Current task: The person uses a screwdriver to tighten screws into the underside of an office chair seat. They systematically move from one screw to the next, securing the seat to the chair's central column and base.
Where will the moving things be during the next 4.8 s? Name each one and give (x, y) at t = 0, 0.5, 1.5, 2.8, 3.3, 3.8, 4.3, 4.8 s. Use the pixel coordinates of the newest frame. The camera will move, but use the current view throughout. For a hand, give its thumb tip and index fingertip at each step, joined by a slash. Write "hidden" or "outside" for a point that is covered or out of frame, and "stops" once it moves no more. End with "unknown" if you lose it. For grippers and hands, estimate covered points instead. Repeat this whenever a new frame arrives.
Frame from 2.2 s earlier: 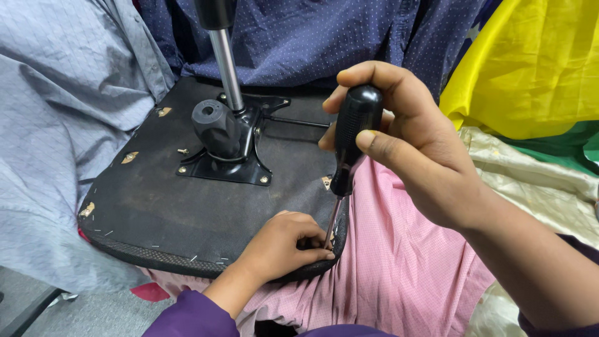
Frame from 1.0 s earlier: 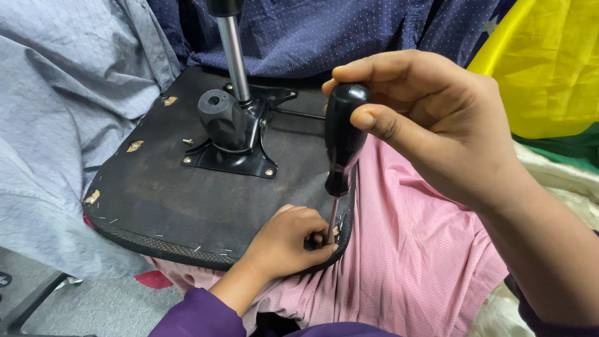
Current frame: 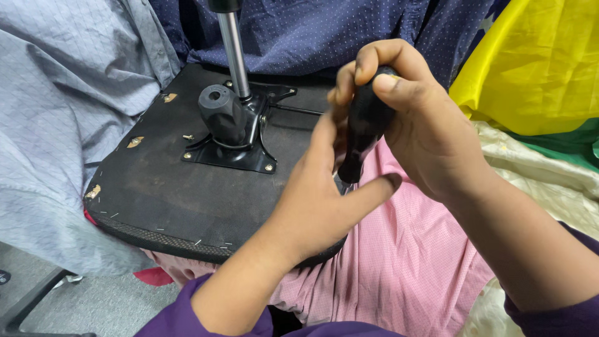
black-handled screwdriver: (360, 145) (369, 134) (379, 135) (357, 143) (362, 139) (358, 157) (390, 163) (379, 157)
left hand: (387, 186)/(346, 103) (418, 146)/(392, 75) (441, 151)/(379, 66) (394, 165)/(372, 87) (418, 167)/(382, 107) (394, 185)/(387, 141) (329, 255)/(328, 241) (340, 247)/(329, 235)
right hand: (381, 85)/(368, 77) (369, 102)/(352, 96) (386, 111)/(356, 81) (357, 99)/(341, 75) (355, 93)/(339, 76) (342, 120)/(321, 114) (387, 81)/(385, 105) (394, 71)/(387, 100)

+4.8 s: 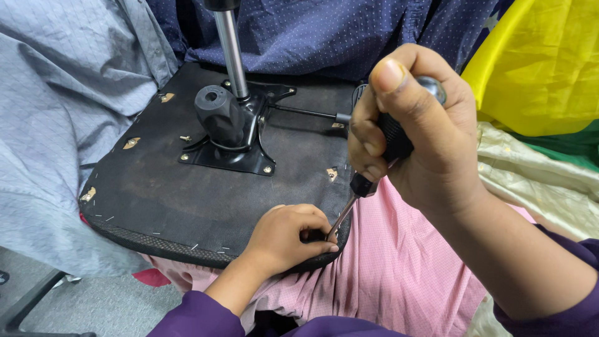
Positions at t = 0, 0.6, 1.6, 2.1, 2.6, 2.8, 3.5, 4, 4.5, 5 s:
black-handled screwdriver: (379, 164) (355, 159) (355, 152) (357, 152) (356, 151) (360, 142) (355, 147) (354, 146) (358, 146) (361, 148)
left hand: (339, 251)/(329, 238) (334, 250)/(319, 240) (340, 252)/(317, 245) (339, 251)/(314, 240) (340, 250)/(315, 241) (337, 244)/(315, 235) (337, 251)/(313, 242) (339, 250)/(314, 241) (339, 249)/(315, 240) (328, 258)/(318, 245)
right hand: (395, 73)/(388, 104) (340, 87)/(347, 108) (346, 76)/(344, 94) (348, 77)/(349, 95) (359, 71)/(356, 100) (370, 58)/(365, 92) (366, 60)/(360, 97) (382, 47)/(353, 114) (393, 22)/(374, 118) (389, 25)/(370, 102)

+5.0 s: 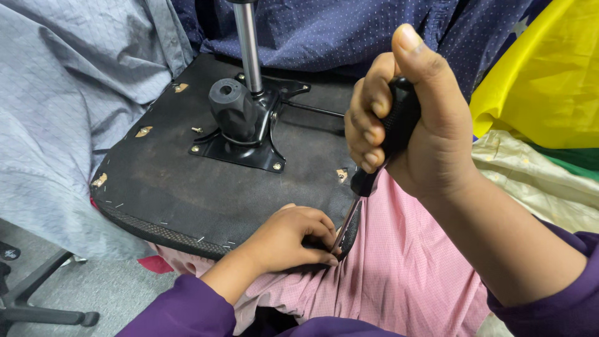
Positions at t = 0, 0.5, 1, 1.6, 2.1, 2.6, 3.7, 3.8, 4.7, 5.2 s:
black-handled screwdriver: (379, 157) (380, 156) (378, 158) (368, 152) (365, 152) (373, 158) (358, 176) (355, 188) (361, 193) (382, 138)
small brass screw: (197, 130) (197, 130) (197, 130) (197, 130) (197, 130) (197, 130) (197, 130) (197, 130) (170, 114) (305, 159)
small brass screw: (333, 253) (333, 249) (332, 244) (333, 245) (332, 248) (332, 246) (317, 242) stops
left hand: (335, 264)/(325, 250) (328, 258)/(338, 240) (335, 255)/(333, 245) (340, 259)/(326, 244) (339, 258)/(325, 247) (338, 258)/(328, 246) (200, 139)/(191, 140) (202, 141)/(198, 126) (173, 117)/(174, 113) (298, 166)/(294, 154)
right hand: (418, 30)/(391, 110) (416, 26)/(388, 115) (407, 31)/(383, 123) (376, 45)/(388, 123) (385, 43)/(386, 123) (394, 39)/(385, 108) (339, 116)/(331, 90) (330, 134)/(324, 111) (335, 154)/(325, 133) (388, 126)/(420, 67)

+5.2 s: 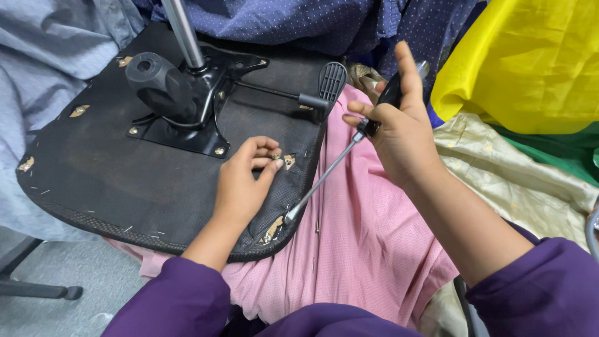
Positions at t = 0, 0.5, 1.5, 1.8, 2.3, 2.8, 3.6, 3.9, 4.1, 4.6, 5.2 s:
black-handled screwdriver: (365, 129) (385, 83) (373, 70) (369, 75) (353, 77) (330, 80) (391, 76) (359, 143) (340, 166) (334, 166) (335, 164)
small brass screw: (277, 157) (313, 171) (314, 172) (315, 173) (314, 175) (311, 173) (312, 174) (314, 175) (313, 176) (314, 172) (311, 177)
left hand: (278, 162)/(273, 149) (308, 172)/(309, 163) (311, 175)/(303, 163) (316, 176)/(307, 168) (320, 176)/(307, 169) (317, 173)/(307, 168) (311, 173)/(313, 166) (316, 175)/(314, 168) (322, 177)/(310, 171) (316, 172)/(310, 166) (321, 178)/(310, 176)
right hand: (370, 116)/(406, 46) (383, 73)/(482, 10) (369, 58)/outside (364, 64)/outside (342, 72)/outside (327, 94)/outside (376, 57)/outside (339, 158)/(339, 126) (335, 198)/(322, 145) (333, 198)/(321, 144) (335, 192)/(323, 144)

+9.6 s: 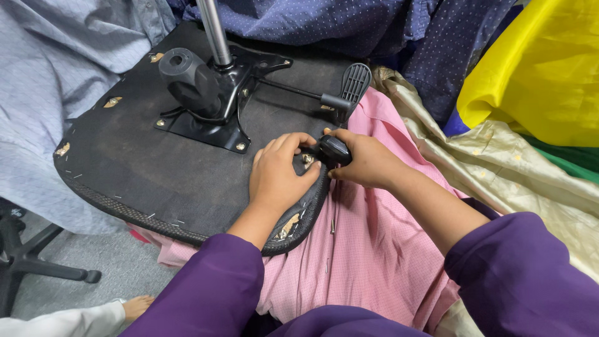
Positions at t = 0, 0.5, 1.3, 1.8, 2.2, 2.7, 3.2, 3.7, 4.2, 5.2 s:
black-handled screwdriver: (337, 151) (337, 151) (337, 151) (337, 153) (337, 153) (337, 153) (336, 153) (337, 153) (337, 154) (355, 147)
left hand: (314, 164)/(310, 147) (314, 161)/(310, 146) (312, 165)/(311, 147) (314, 164)/(312, 148) (313, 165)/(313, 146) (314, 166)/(309, 146) (313, 163)/(310, 148) (315, 165)/(310, 147) (314, 165)/(312, 147) (314, 174)/(311, 159)
right hand: (332, 178)/(326, 131) (333, 179)/(326, 132) (333, 178)/(326, 132) (334, 179)/(327, 132) (334, 179)/(327, 132) (333, 180)/(327, 134) (334, 180)/(327, 133) (334, 179)/(326, 133) (333, 181)/(327, 135) (318, 142)/(326, 127)

